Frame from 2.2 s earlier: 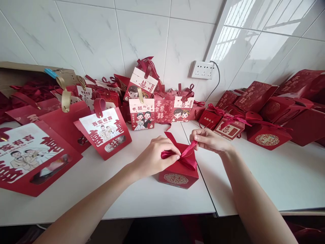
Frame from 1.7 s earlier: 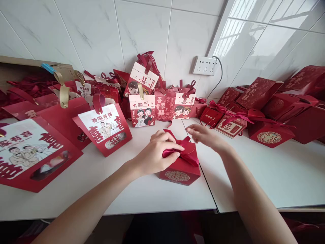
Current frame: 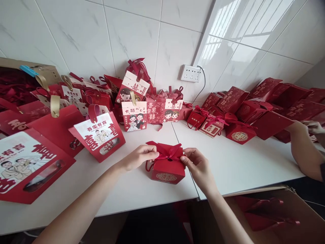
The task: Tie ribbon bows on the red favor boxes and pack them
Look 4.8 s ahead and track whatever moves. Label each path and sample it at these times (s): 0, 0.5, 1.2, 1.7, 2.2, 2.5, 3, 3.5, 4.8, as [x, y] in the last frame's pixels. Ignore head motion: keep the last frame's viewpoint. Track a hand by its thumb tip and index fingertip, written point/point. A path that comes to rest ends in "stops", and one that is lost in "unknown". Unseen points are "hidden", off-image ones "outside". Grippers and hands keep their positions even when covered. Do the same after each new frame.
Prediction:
red favor box with gold emblem and ribbon bow: [168, 165] [157, 180] [161, 187] [163, 184] [164, 183] [165, 185] [166, 184] [166, 184] [160, 180]
left hand: [162, 153]/[150, 160] [143, 172]/[132, 185] [152, 173]/[153, 177] [157, 177]/[156, 181] [158, 177]/[157, 183] [159, 178]/[158, 184] [159, 176]/[161, 179] [161, 177]/[165, 171] [145, 176]/[133, 196]
right hand: [182, 155]/[183, 154] [173, 174]/[180, 178] [144, 163]/[139, 164] [146, 156]/[148, 160] [147, 151]/[151, 157] [172, 145]/[170, 155] [161, 148]/[165, 156] [177, 164]/[188, 183] [172, 172]/[180, 187]

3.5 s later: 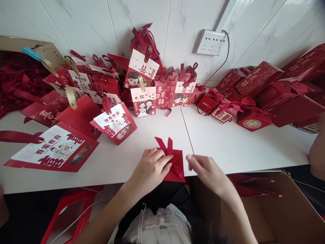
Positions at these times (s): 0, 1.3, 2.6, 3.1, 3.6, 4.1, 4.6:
red favor box with gold emblem and ribbon bow: [173, 166] [168, 163] [170, 161] [173, 166] [174, 163] [170, 161] [169, 160]
left hand: [170, 162]/[173, 157] [157, 162]/[148, 174] [138, 146]/[145, 147] [157, 163]/[153, 169] [160, 166]/[156, 175] [155, 173]/[149, 182] [161, 150]/[156, 156]
right hand: [184, 154]/[192, 168] [180, 159]/[185, 169] [192, 160]/[196, 153] [182, 184]/[184, 151] [174, 180]/[182, 142] [178, 183]/[184, 142] [182, 157]/[185, 167]

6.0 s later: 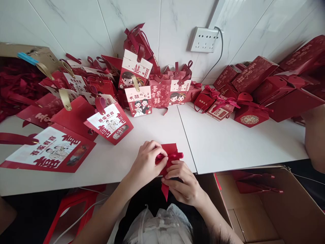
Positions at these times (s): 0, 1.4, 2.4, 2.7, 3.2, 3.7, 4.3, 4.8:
left hand: [165, 156]/[166, 158] [165, 153]/[160, 161] [150, 155]/[150, 164] [151, 155]/[151, 163] [154, 150]/[150, 158] [149, 159]/[143, 171] [149, 182]/[146, 188] [157, 155]/[153, 163]
right hand: [168, 181]/[163, 184] [188, 169]/[193, 183] [179, 147]/[181, 158] [179, 147]/[182, 159] [171, 181]/[181, 143] [172, 173]/[181, 141] [173, 176]/[182, 142] [168, 174]/[172, 143]

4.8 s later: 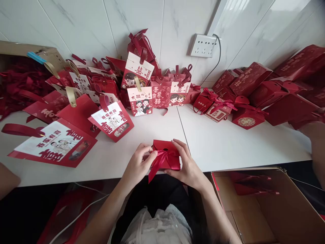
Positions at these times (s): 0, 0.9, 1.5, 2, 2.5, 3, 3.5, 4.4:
red favor box with gold emblem and ribbon bow: [166, 156] [169, 160] [213, 162] [237, 175] [238, 183] [232, 192] [225, 188] [238, 196]
left hand: [155, 151]/[152, 159] [167, 178]/[164, 187] [173, 153]/[172, 161] [186, 159]/[184, 163] [212, 162]/[211, 155] [217, 179]/[208, 187] [208, 167]/[201, 175] [192, 163]/[191, 167]
right hand: [166, 170]/[170, 140] [167, 181]/[195, 149] [233, 174]/[224, 154] [239, 192]/[254, 176] [230, 197]/[295, 200] [226, 209]/[268, 189] [225, 209]/[263, 185] [248, 203]/[245, 199]

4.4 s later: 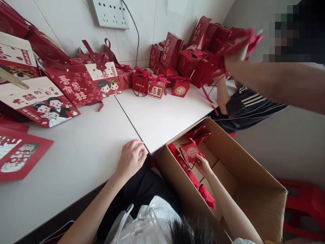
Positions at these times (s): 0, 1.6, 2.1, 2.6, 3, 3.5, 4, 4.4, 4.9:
red favor box with gold emblem and ribbon bow: [191, 153] [181, 151] hidden hidden hidden hidden hidden hidden hidden
small red and white windowed favor box with ribbon loop: [15, 152] [15, 152] [15, 152] [7, 153] [72, 132] [90, 138] [93, 147] [93, 147] [95, 145]
left hand: [143, 151]/[145, 154] [143, 155]/[146, 154] [127, 159]/[130, 153] outside [24, 126]/[26, 125] [53, 131]/[45, 126] [68, 139]/[70, 138] [64, 139]/[60, 135] [60, 138]/[56, 135]
right hand: [197, 155]/[196, 153] [181, 156]/[186, 151] unknown

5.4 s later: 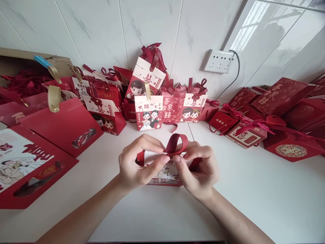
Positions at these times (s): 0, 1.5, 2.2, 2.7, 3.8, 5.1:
left hand: [166, 152]/[164, 152] [163, 150]/[178, 141] [164, 148]/[173, 137] [166, 146]/[163, 148] [165, 146]/[165, 149] [168, 149]/[166, 150]
right hand: [177, 156]/[186, 163] [176, 151]/[173, 152] [175, 150]/[174, 143] [176, 148]/[175, 148] stops

